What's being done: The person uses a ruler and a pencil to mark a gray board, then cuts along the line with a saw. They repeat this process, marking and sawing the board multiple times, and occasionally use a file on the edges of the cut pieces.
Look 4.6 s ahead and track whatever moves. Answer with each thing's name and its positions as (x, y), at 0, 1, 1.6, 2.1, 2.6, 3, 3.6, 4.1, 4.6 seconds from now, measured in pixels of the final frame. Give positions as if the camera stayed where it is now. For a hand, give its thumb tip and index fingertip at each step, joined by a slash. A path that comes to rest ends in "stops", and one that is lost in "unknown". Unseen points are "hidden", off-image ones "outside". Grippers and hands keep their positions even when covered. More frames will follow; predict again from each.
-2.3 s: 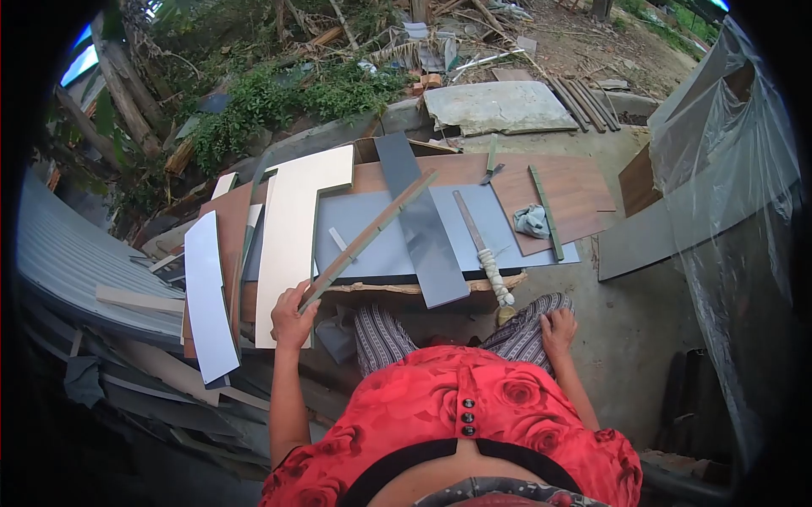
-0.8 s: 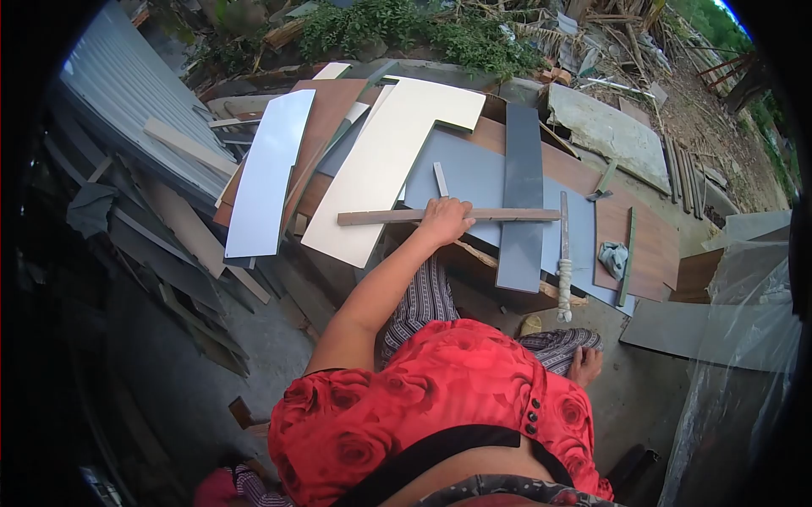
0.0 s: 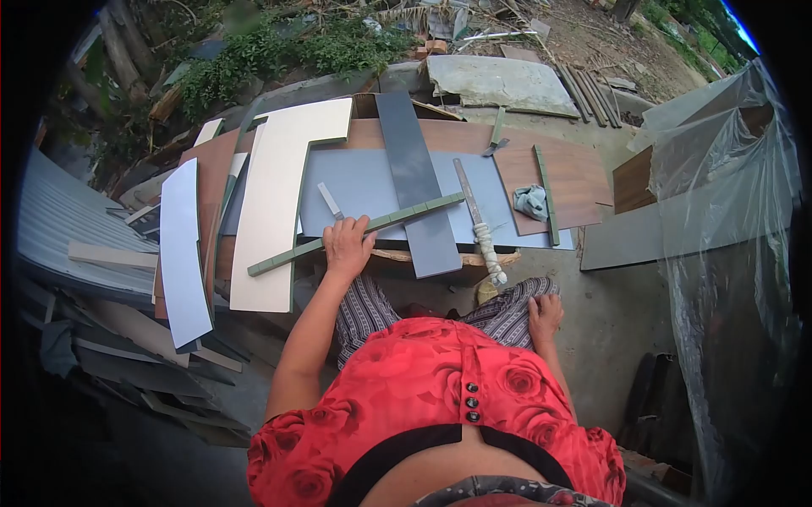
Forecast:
narrow hand saw with white wrapped handle: (478, 223) (478, 221) (474, 223) (478, 224) (466, 225) (464, 230) (465, 231) (477, 260) (465, 226)
left hand: (372, 236)/(366, 221) (373, 234)/(364, 221) (432, 224)/(430, 202) (448, 215)/(445, 200) stops
right hand: (532, 300)/(538, 301) (487, 269)/(497, 257) (487, 261)/(501, 247) (485, 264)/(484, 256) (475, 262)/(483, 259) (470, 262)/(482, 263) (471, 260)/(482, 261) (483, 293)/(494, 295) (470, 255)/(480, 258)

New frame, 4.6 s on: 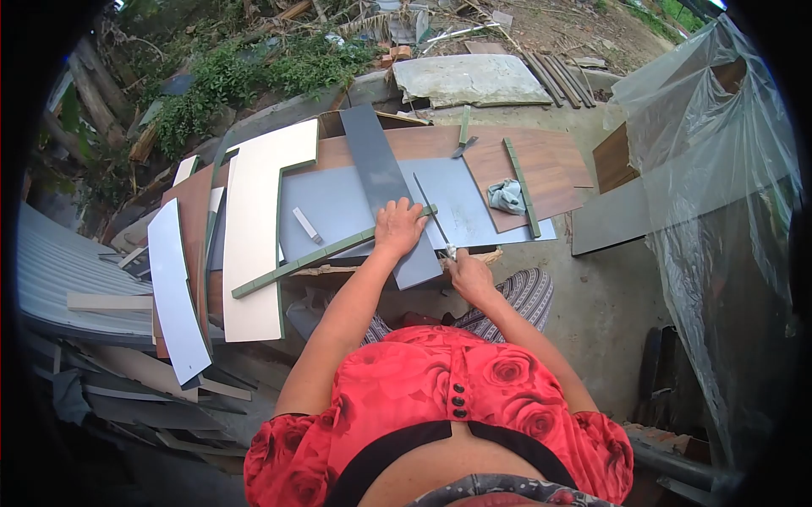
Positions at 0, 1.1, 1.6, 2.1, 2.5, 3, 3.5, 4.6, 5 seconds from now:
narrow hand saw with white wrapped handle: (441, 231) (448, 240) (460, 267) (445, 233) (443, 229) (459, 260) (451, 244) (437, 216) (462, 268)
right hand: (449, 260)/(460, 261) (457, 271)/(468, 271) (470, 299)/(481, 299) (455, 268)/(465, 268) (454, 262)/(464, 262) (470, 295)/(481, 295) (459, 275)/(469, 274) (445, 242)/(454, 242) (471, 301)/(482, 301)

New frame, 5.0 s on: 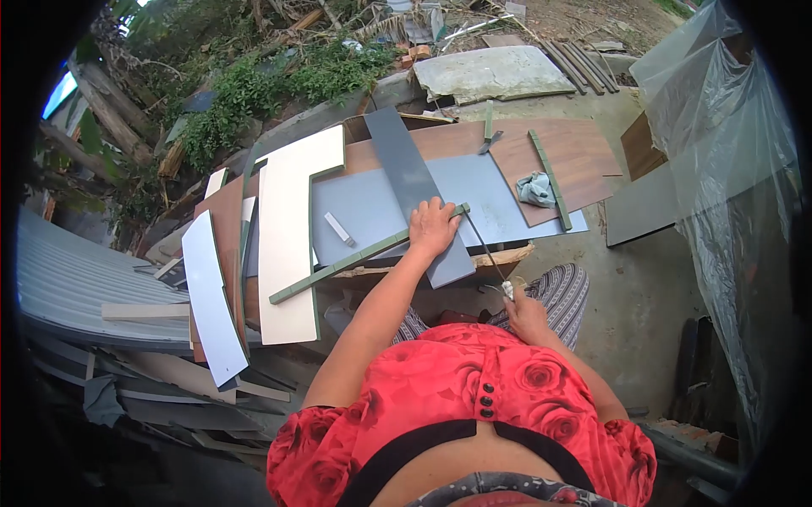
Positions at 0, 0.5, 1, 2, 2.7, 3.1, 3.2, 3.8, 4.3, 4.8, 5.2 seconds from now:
narrow hand saw with white wrapped handle: (494, 264) (473, 223) (470, 218) (485, 245) (486, 247) (466, 210) (465, 210) (468, 215) (496, 263) (480, 238) (499, 266)
right hand: (504, 296)/(515, 297) (481, 251)/(491, 250) (478, 243)/(489, 242) (494, 275)/(504, 273) (495, 278)/(506, 277) (474, 237)/(484, 237) (474, 237)/(483, 237) (477, 242)/(486, 241) (509, 300)/(519, 300) (488, 267)/(498, 269) (511, 303)/(523, 304)

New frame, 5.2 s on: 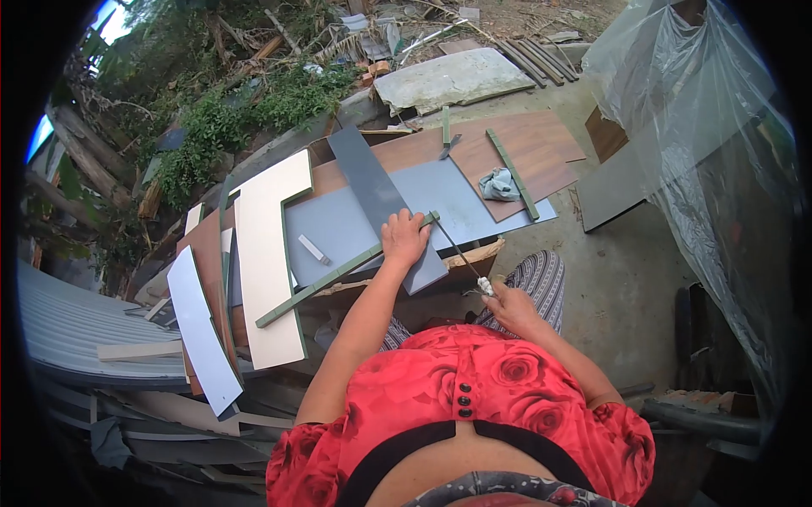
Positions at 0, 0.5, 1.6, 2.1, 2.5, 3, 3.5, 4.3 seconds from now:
narrow hand saw with white wrapped handle: (468, 264) (467, 237) (449, 233) (447, 234) (436, 218) (445, 233) (465, 258) (455, 245)
right hand: (485, 298)/(498, 297) (484, 272)/(491, 277) (464, 262)/(469, 248) (459, 263)/(468, 254) (449, 246)/(457, 242) (461, 264)/(471, 260) (478, 292)/(488, 287) (471, 277)/(479, 273)

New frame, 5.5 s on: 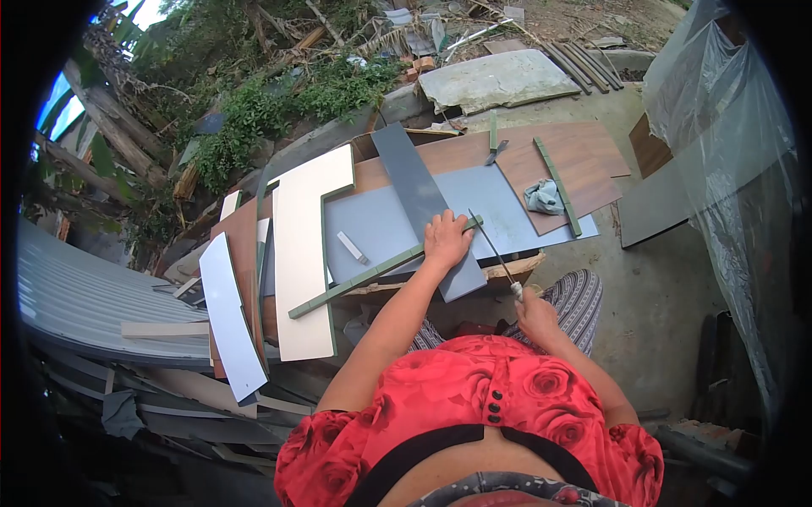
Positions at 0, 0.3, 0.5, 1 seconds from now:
narrow hand saw with white wrapped handle: (502, 264) (478, 224) (497, 256) (481, 228)
right hand: (516, 300)/(525, 296) (490, 258)/(500, 254) (510, 291)/(520, 288) (494, 263)/(503, 259)

